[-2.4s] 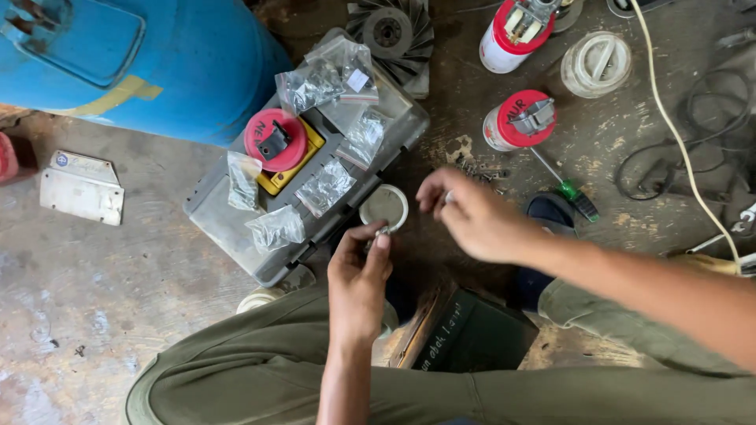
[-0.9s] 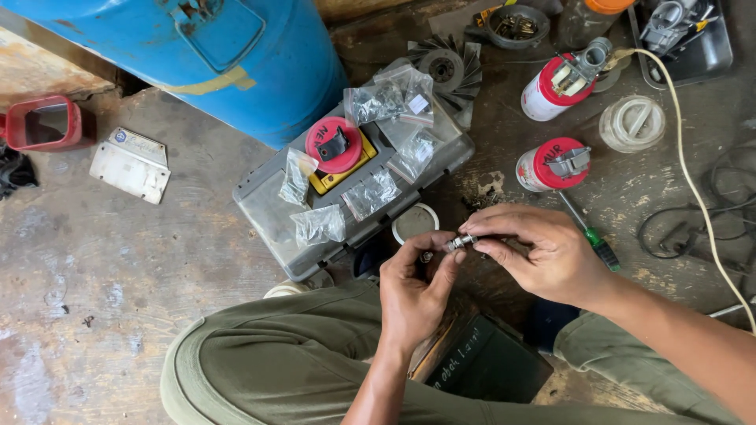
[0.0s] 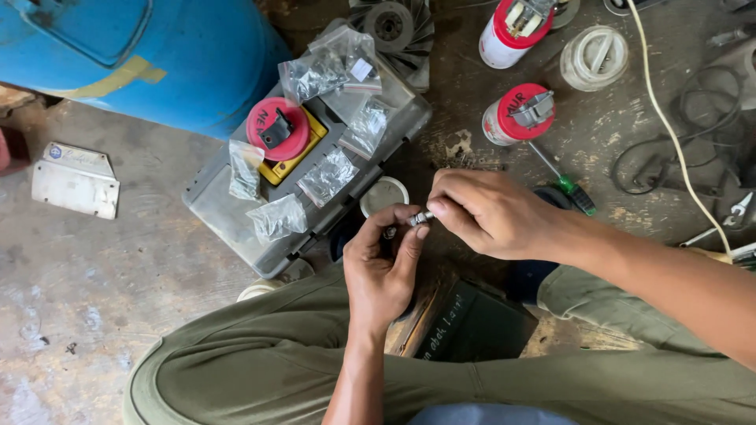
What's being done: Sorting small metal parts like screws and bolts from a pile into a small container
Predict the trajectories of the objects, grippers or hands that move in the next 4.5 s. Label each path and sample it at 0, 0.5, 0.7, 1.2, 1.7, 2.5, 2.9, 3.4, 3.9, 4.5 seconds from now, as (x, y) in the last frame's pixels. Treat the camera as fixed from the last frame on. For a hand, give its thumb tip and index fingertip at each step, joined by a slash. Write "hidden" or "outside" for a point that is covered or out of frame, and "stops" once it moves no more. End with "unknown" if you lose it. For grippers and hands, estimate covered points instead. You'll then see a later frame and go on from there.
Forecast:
small silver bolt with nuts: (418, 218) (435, 208) (431, 206) (434, 208) (429, 210) (401, 201) (396, 209) (427, 239) (439, 250) (442, 252)
silver hex nut: hidden hidden hidden hidden hidden hidden (437, 174) (474, 219) (458, 244) (458, 249)
left hand: (423, 228)/(417, 213) (441, 215)/(434, 201) (441, 213)/(431, 200) (434, 212)/(427, 201) (432, 217)/(427, 204) (402, 209)/(396, 199) (403, 218)/(391, 205) (428, 256)/(417, 234) (441, 264)/(431, 243) (443, 265)/(434, 245)
right hand: (436, 202)/(431, 208) (447, 188)/(455, 215) (447, 192)/(463, 220) (460, 183)/(465, 225) (456, 166)/(442, 209) (448, 207)/(450, 194) (433, 195)/(435, 170) (479, 239)/(481, 209) (465, 261)/(464, 235) (456, 285)/(459, 233)

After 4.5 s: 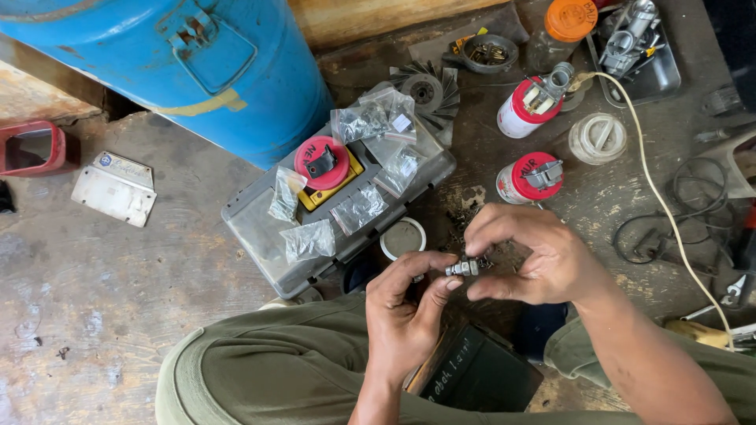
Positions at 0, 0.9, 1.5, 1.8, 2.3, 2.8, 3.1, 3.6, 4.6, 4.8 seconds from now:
small silver bolt with nuts: (458, 269) (445, 264) (444, 264) (443, 263) (443, 256) (443, 251) (442, 240) (426, 241) (442, 242) (434, 235)
silver hex nut: (472, 268) (458, 263) (455, 262) (455, 263) (453, 254) (454, 249) (453, 235) (477, 219) hidden hidden
left hand: (458, 281)/(452, 263) (444, 273)/(438, 258) (441, 271)/(439, 257) (440, 273)/(437, 258) (440, 268)/(435, 252) (440, 262)/(435, 246) (445, 250)/(439, 237) (429, 248)/(432, 228) (445, 249)/(438, 235) (427, 249)/(414, 220)
right hand: (468, 300)/(474, 254) (467, 275)/(460, 252) (465, 272)/(458, 250) (463, 269)/(457, 253) (460, 265)/(455, 242) (462, 257)/(459, 241) (463, 238)/(458, 229) (485, 226)/(483, 211) (456, 243)/(451, 237) (451, 234)/(442, 229)

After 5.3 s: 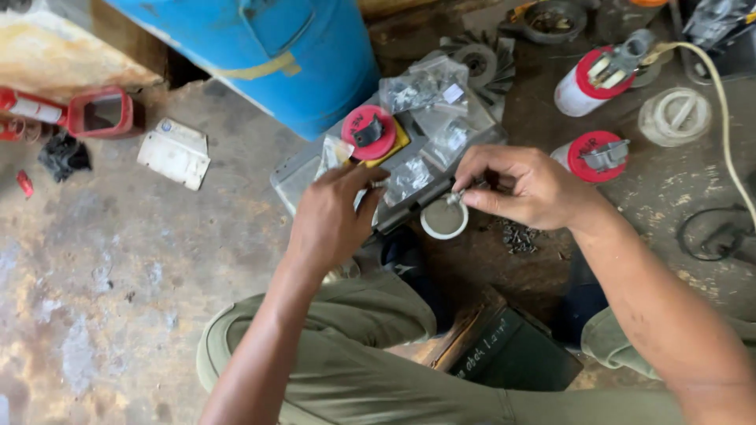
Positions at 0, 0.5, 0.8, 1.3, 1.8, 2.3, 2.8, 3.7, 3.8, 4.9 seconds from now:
small silver bolt with nuts: (454, 197) (441, 163) (405, 178) hidden hidden hidden hidden hidden hidden hidden
small clear bag of screws: (362, 204) (367, 204) (366, 202) (346, 197) (339, 194) (344, 186) (387, 178) stops
left hand: (380, 194)/(387, 175) (370, 238)/(356, 174) (371, 222)/(360, 183) (363, 208)/(347, 176) (362, 205)/(342, 177) (364, 191)/(331, 167) (401, 178)/(371, 146) (482, 175)/(476, 164) (484, 176)/(478, 165) (484, 168)/(481, 161)
right hand: (466, 201)/(459, 191) (459, 172)/(450, 159) (420, 181)/(413, 173) (364, 195)/(356, 185) (357, 190)/(352, 180) (499, 157)/(495, 146) (552, 181)/(549, 178) (526, 247)/(536, 242) (526, 247)/(534, 244) (549, 211)/(548, 203)

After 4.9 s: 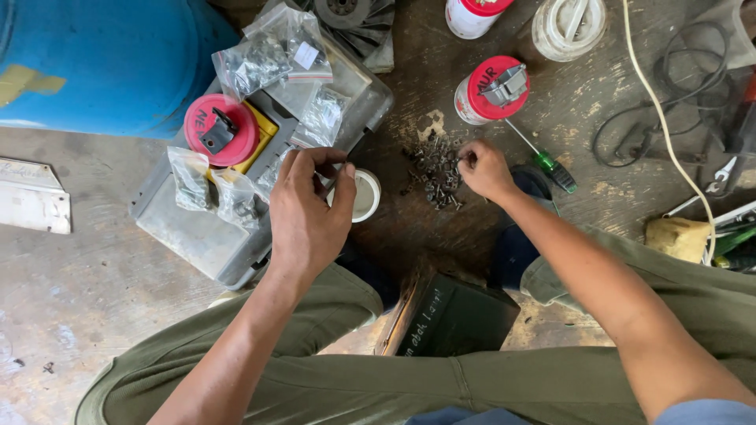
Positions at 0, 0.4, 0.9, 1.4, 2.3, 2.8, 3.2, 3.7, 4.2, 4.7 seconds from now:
small ring-shaped metal nut: hidden hidden hidden (439, 175) (425, 214) (421, 197) (407, 185) hidden hidden hidden
grey metal carburetor bowl: (506, 85) (506, 85) (506, 85) (506, 85) (506, 85) (506, 85) (506, 85) (506, 85) (506, 85) (503, 111)
left hand: (346, 165)/(341, 156) (342, 159)/(339, 150) (345, 160)/(339, 151) (408, 202)/(419, 178) (412, 216)/(431, 205) (407, 213)/(423, 206) (392, 211)/(401, 202) (386, 203)/(396, 196) (454, 201)/(437, 156) (501, 130)/(488, 109)
right hand: (462, 161)/(460, 153) (453, 157)/(457, 150) (454, 169)/(454, 159) (429, 189)/(442, 154) (430, 226)/(432, 200) (420, 209)/(423, 190) (406, 196)/(409, 180) (407, 196)/(406, 174) (482, 223)/(483, 202) (603, 126)/(617, 111)

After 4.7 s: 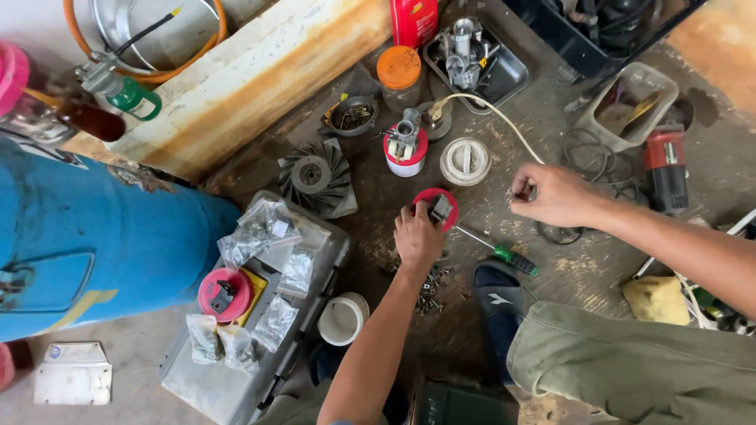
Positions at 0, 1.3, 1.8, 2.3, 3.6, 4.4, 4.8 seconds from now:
grey metal carburetor bowl: (441, 209) (471, 146) stops
red jar lid marked MUR: (435, 208) (435, 208) (441, 211) (445, 211) (440, 204) (412, 184) (402, 196)
left hand: (442, 225)/(428, 211) (471, 170)/(456, 145) (435, 241)/(435, 188) (432, 236)/(438, 191) (461, 226)/(419, 179) (428, 186)/(391, 189) (413, 183)/(391, 191)
right hand: (512, 210)/(520, 195) (499, 204)/(508, 192) (482, 219)/(488, 214) (433, 234)/(455, 210) (440, 238)/(453, 207) (458, 218)/(467, 213) (432, 210)/(438, 203)

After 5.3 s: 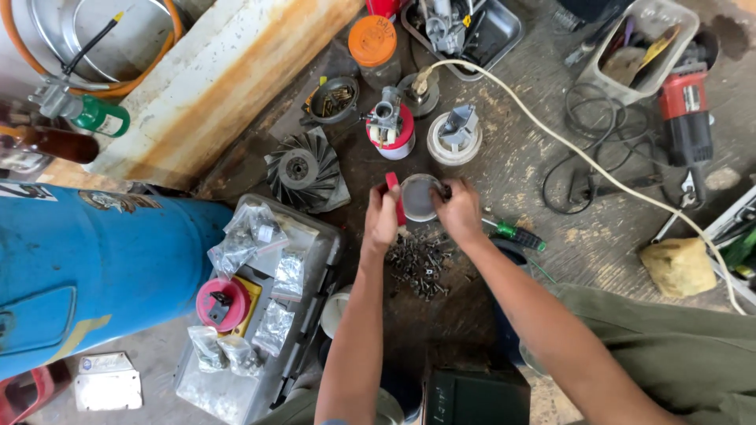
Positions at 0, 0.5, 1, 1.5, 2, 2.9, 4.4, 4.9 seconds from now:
red jar lid marked MUR: (396, 198) (403, 194) (387, 196) (386, 198) (432, 194) stops
translucent round inner lid: (421, 197) (423, 199) (437, 191) (430, 184) (477, 182) (501, 174) (492, 174) (492, 174)
left hand: (400, 183)/(394, 184) (413, 183)/(393, 190) (383, 177)/(381, 191) (386, 178)/(381, 188) (452, 214)/(419, 177) (453, 224)/(419, 177) (453, 210)/(408, 179) (427, 191)/(435, 183)
right hand: (429, 189)/(441, 184) (435, 192)/(438, 188) (457, 184)/(460, 180) (443, 181)/(443, 180) (483, 183)/(477, 184) (511, 182)/(507, 185) (434, 226)/(447, 190) (425, 225)/(449, 186)

